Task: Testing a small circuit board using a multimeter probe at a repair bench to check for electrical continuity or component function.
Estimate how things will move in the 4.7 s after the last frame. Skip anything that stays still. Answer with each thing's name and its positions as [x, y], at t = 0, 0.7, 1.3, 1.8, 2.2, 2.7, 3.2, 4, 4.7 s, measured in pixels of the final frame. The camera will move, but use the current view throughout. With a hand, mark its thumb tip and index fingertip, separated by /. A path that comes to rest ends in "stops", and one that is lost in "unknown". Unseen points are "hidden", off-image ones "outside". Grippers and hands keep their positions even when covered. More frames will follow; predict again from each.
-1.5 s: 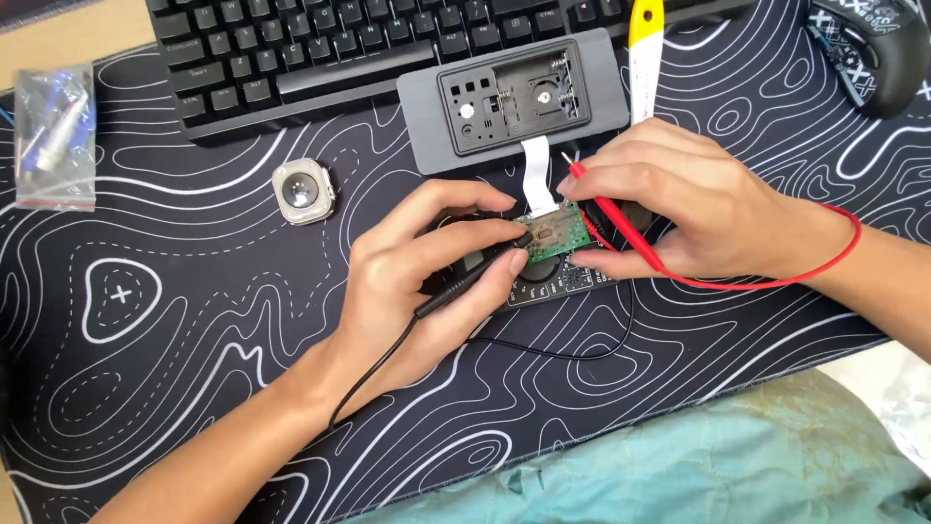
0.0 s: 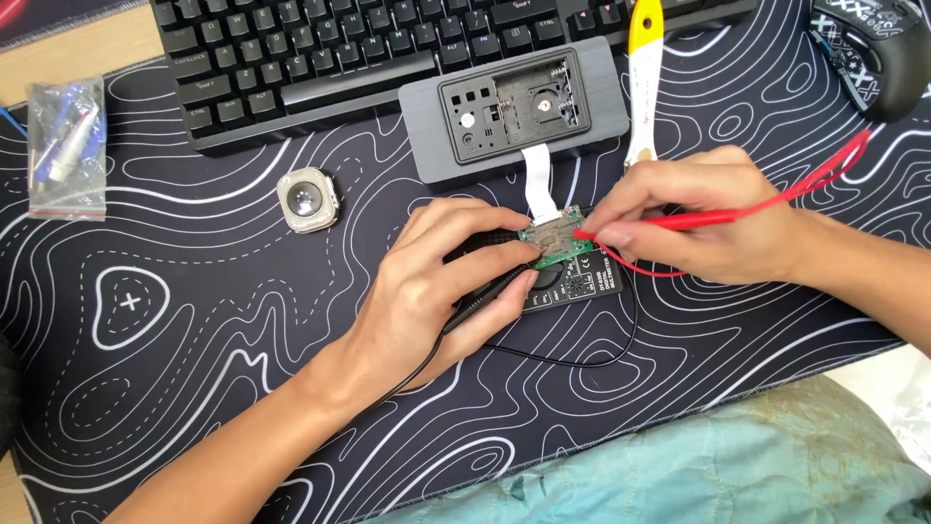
red multimeter probe: [666, 223] [641, 206] [633, 208] [635, 212] [636, 208] [634, 214] [634, 215] [636, 216] [640, 221]

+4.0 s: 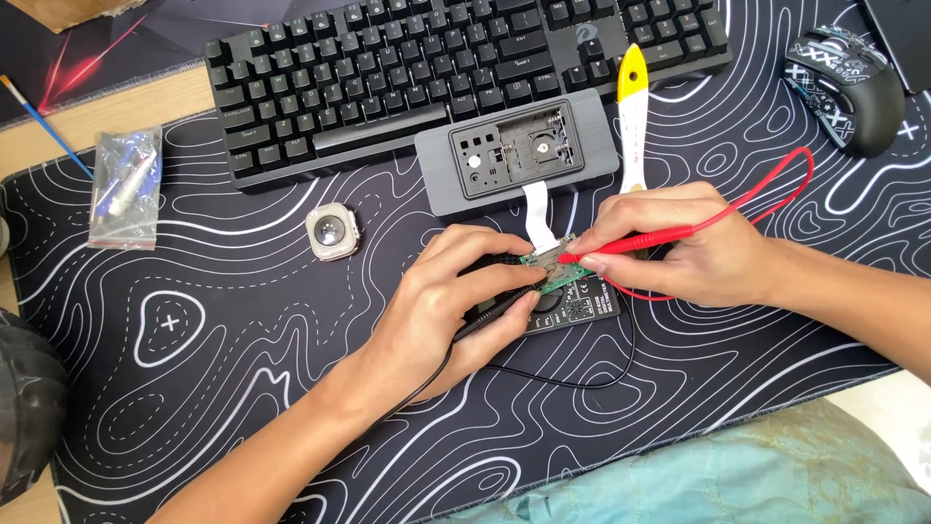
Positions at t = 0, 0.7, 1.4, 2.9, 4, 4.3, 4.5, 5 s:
red multimeter probe: [627, 245] [630, 250] [627, 254] [628, 255] hidden hidden [657, 446] [635, 255]
small green circuit board: [557, 266] [555, 266] [554, 268] [554, 270] [570, 249] [575, 252] [575, 254] [562, 254]
left hand: [537, 301]/[544, 274] [534, 302]/[541, 274] [534, 304]/[541, 276] [538, 305]/[542, 278] [544, 286]/[550, 267] stops

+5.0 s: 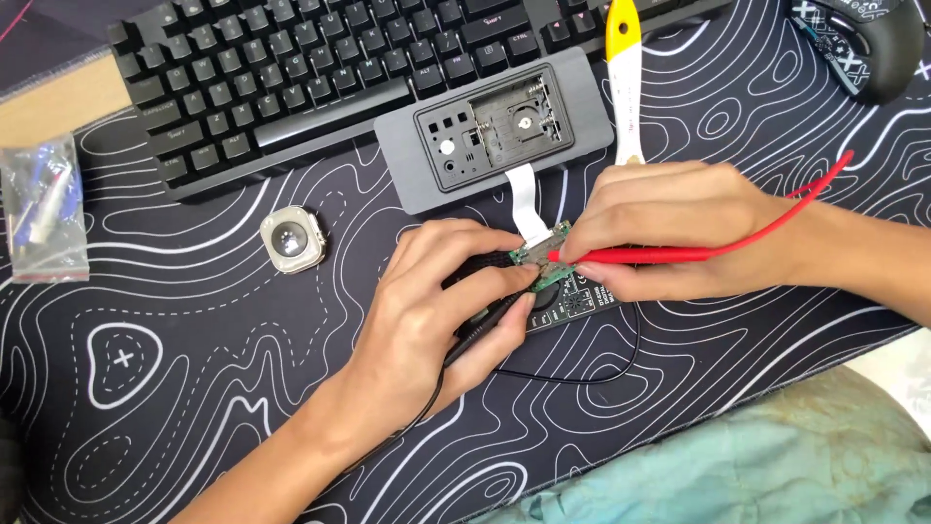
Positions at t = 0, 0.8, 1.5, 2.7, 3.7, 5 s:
red multimeter probe: [628, 255] [629, 250] [630, 250] [643, 242] [630, 224] [633, 251]
black multimeter probe: [483, 326] [481, 324] [479, 324] [480, 326] [438, 321] [463, 326]
small green circuit board: [545, 258] [543, 260] [544, 261] [547, 259] [499, 283] [532, 261]
left hand: [530, 302]/[530, 277] [528, 304]/[531, 280] [524, 304]/[525, 284] [527, 302]/[526, 281] [483, 311]/[489, 290] [507, 304]/[511, 286]
right hand: [584, 274]/[561, 257] [582, 269]/[564, 250] [575, 271]/[571, 257] [594, 263]/[583, 250] [583, 230]/[581, 217] [582, 268]/[570, 258]

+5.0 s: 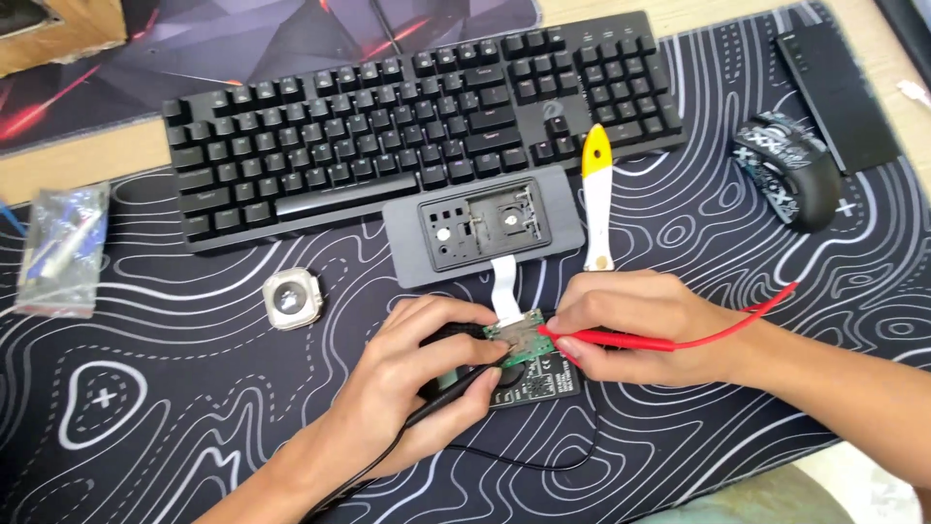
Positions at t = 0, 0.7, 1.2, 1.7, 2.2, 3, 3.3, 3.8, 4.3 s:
right hand: [562, 348]/[553, 338] [563, 346]/[563, 341] [560, 345]/[564, 339] [566, 350]/[555, 338] [560, 344]/[560, 340] [560, 341]/[565, 335] [558, 344]/[565, 335] [548, 346]/[552, 337] [537, 348]/[537, 336]

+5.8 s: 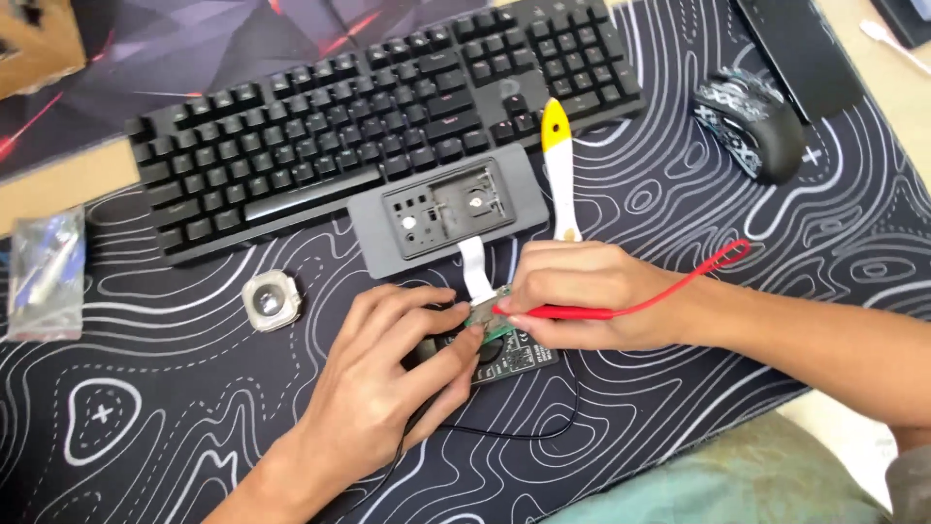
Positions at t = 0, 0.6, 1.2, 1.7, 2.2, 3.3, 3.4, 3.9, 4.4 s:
red multimeter probe: [554, 311] [560, 313] [575, 306] stops
black multimeter probe: [436, 381] [438, 382] [423, 380] stops
left hand: [479, 365]/[473, 341] [480, 359]/[470, 338] [467, 355]/[460, 336] stops
right hand: [518, 330]/[511, 319] [523, 329]/[515, 316] [530, 315]/[526, 309] [529, 315]/[528, 311] stops

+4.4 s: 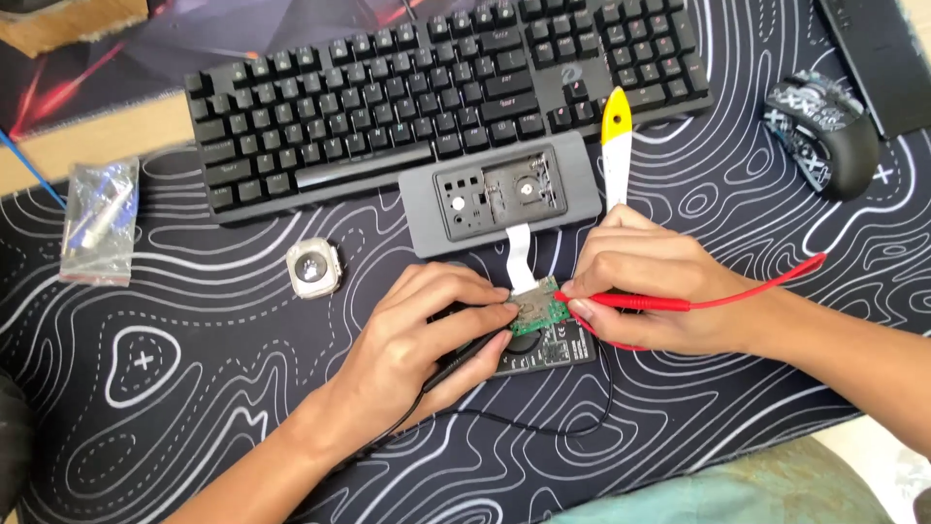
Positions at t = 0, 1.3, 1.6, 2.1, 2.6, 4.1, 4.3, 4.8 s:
red multimeter probe: [623, 300] [623, 279] [622, 294] stops

